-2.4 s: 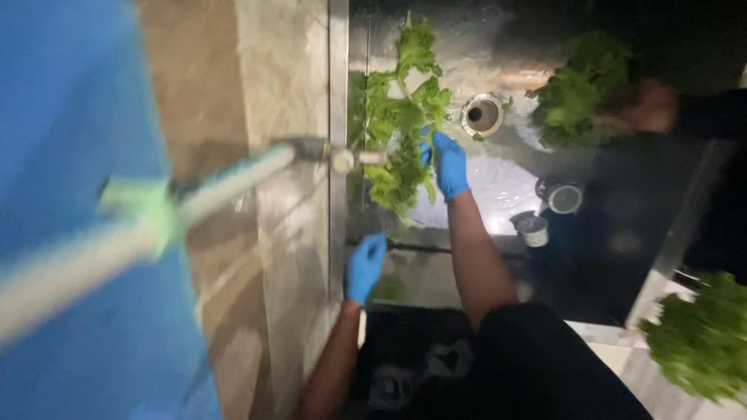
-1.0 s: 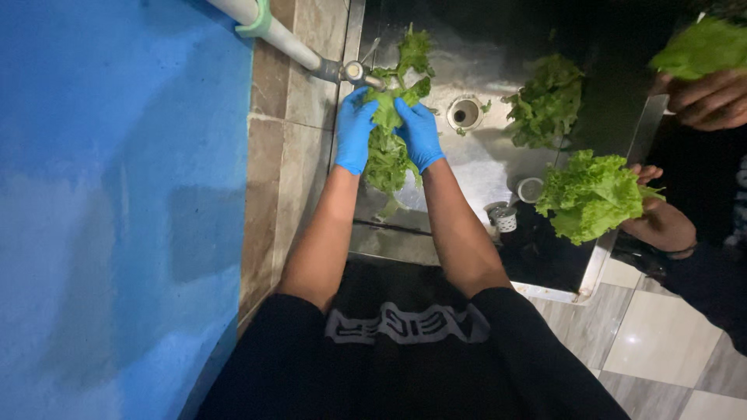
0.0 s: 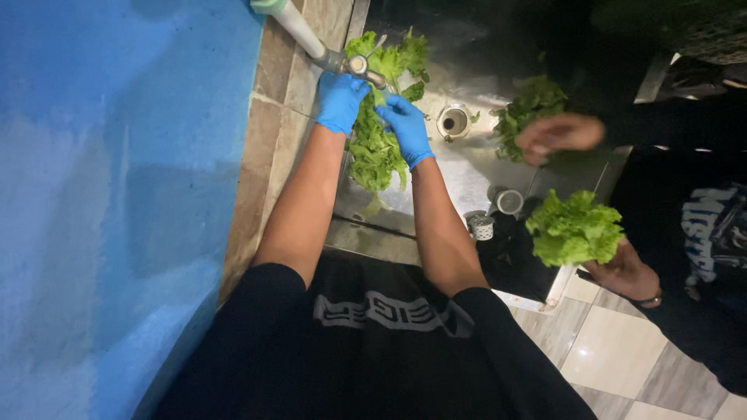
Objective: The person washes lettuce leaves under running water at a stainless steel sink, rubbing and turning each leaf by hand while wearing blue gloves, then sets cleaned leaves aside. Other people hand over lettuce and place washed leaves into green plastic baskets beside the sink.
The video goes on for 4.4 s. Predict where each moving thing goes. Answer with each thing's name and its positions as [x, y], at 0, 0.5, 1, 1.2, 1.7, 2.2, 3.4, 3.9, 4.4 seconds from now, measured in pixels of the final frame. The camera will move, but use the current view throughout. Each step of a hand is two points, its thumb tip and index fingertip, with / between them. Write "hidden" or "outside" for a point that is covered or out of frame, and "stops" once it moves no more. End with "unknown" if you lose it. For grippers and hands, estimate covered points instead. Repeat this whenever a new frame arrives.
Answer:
green lettuce leaf: [371, 64] [440, 75] hidden hidden hidden hidden hidden hidden hidden
green lettuce leaf: hidden hidden hidden hidden [389, 135] [402, 100] [375, 100] [399, 104] hidden
left hand: [363, 43]/[356, 34] [380, 89]/[380, 77] [356, 219]/[356, 212] [359, 231]/[357, 230] [364, 210]/[365, 203] [390, 91]/[404, 82] [389, 99]/[399, 91] [381, 86]/[388, 79] [368, 103]/[371, 83]
right hand: [364, 82]/[368, 75] [477, 42]/[478, 46] unknown

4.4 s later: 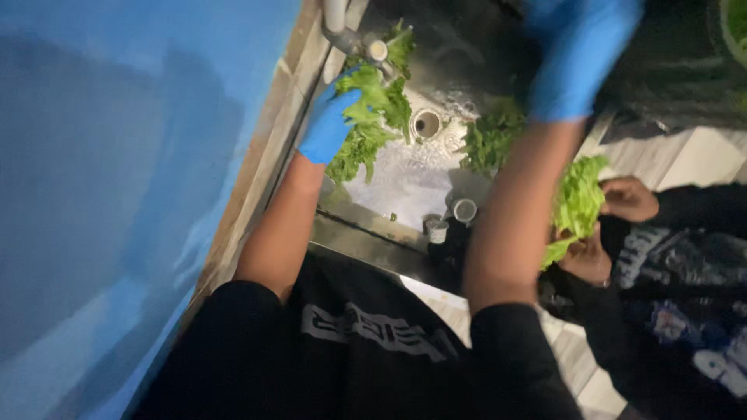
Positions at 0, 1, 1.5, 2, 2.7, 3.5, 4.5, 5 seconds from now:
green lettuce leaf: [369, 93] [357, 107] [387, 100] hidden hidden hidden hidden hidden
green lettuce leaf: hidden hidden hidden [395, 86] [374, 95] [367, 105] [395, 109] [393, 108]
left hand: [360, 90]/[365, 68] [353, 82]/[359, 70] [385, 73]/[388, 68] [378, 54]/[385, 42] [368, 88]/[376, 77] [376, 74]/[372, 69] [367, 58]/[368, 50] [362, 106]/[363, 90]
right hand: outside [383, 72]/[377, 62] [405, 72]/[404, 81] outside [361, 96]/[370, 71] [370, 69]/[364, 59] [392, 123]/[408, 100] [397, 92]/[398, 75]

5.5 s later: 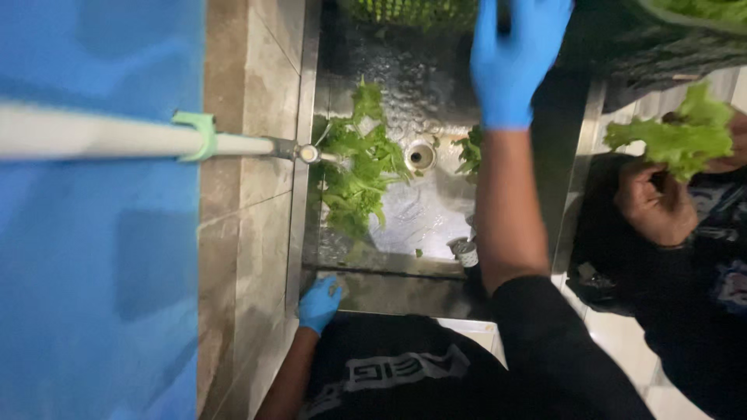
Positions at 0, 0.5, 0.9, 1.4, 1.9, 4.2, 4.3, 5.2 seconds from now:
green lettuce leaf: hidden [366, 209] [364, 199] [349, 185] [347, 178] hidden hidden hidden
left hand: [344, 283]/[337, 271] [337, 300]/[335, 305] [340, 304]/[339, 308] [338, 216]/[349, 216] [327, 148]/[325, 139] [357, 307]/[355, 305] [356, 304]/[352, 308] [355, 265]/[349, 268]
right hand: outside [382, 210]/[383, 205] [372, 200]/[373, 194] [363, 158]/[353, 161] [335, 166]/[327, 171] unknown

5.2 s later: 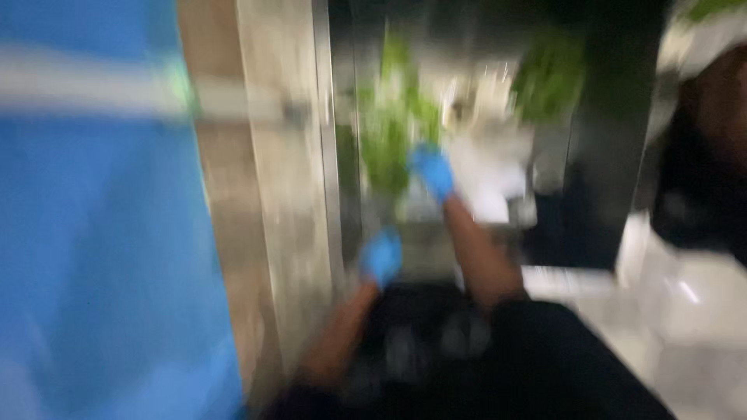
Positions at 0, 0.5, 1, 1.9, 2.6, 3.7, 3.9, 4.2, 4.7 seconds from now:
green lettuce leaf: [394, 157] [370, 155] [353, 132] [359, 122] [346, 124] hidden hidden hidden hidden
green lettuce leaf: hidden hidden hidden hidden hidden [389, 107] [377, 120] [361, 124] [370, 84]
left hand: [397, 231]/[392, 235] [342, 118]/[378, 102] [319, 85]/[325, 68] [371, 114]/[377, 107] [336, 98]/[331, 90] [392, 106]/[378, 76] [373, 95]/[377, 95] [369, 99]/[374, 97] [358, 83]/[364, 72]
right hand: [402, 151]/[406, 152] [372, 139]/[359, 142] [339, 141]/[346, 121] [351, 124]/[346, 58] [345, 95]/[333, 87] outside [360, 100]/[358, 94] [351, 89]/[349, 111] [379, 102]/[376, 107]

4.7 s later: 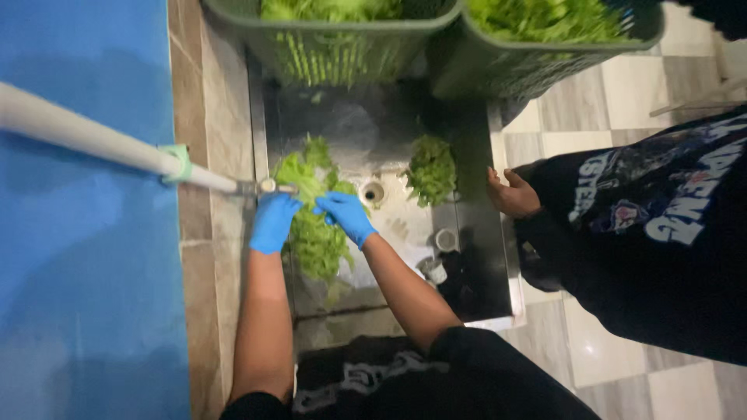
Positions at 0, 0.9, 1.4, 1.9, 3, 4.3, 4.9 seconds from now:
green lettuce leaf: [301, 181] [278, 183] hidden hidden hidden hidden hidden
green lettuce leaf: hidden hidden hidden hidden [327, 221] [288, 211] [306, 214]
left hand: [291, 180]/[295, 172] [238, 183]/[280, 149] [282, 231]/[307, 220] [317, 320]/[307, 307] [314, 208]/[329, 200] [281, 204]/[270, 189] [285, 207]/[282, 182]
right hand: [310, 194]/[307, 198] [319, 208]/[292, 193] unknown

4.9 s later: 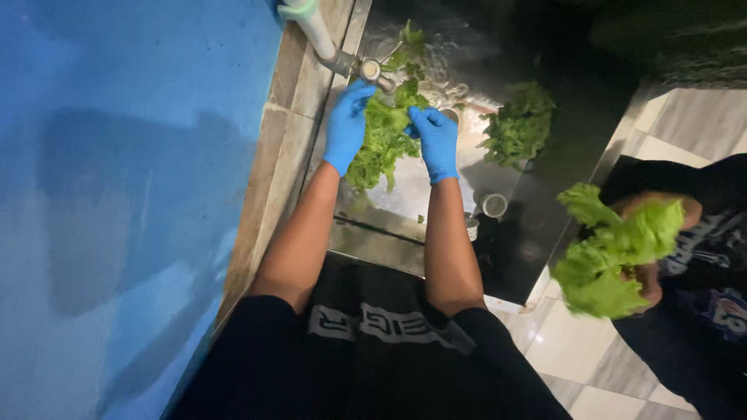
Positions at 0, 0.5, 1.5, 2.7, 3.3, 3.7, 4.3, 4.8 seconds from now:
green lettuce leaf: [388, 119] [408, 111] hidden hidden hidden hidden hidden hidden
green lettuce leaf: hidden hidden hidden hidden [379, 136] [391, 106] [375, 129] [397, 147]
left hand: [368, 101]/[378, 71] [362, 72]/[413, 71] [391, 87]/[392, 80] [362, 197]/[368, 195] [342, 179]/[351, 178] [371, 99]/[389, 101] [330, 98]/[353, 82] [368, 131]/[385, 123]
right hand: [407, 98]/[406, 116] [426, 100]/[426, 117] [437, 82]/[439, 54] [414, 98]/[415, 103] [384, 131]/[387, 132] [388, 125]/[395, 121] [390, 104]/[384, 97] [420, 115]/[414, 113]

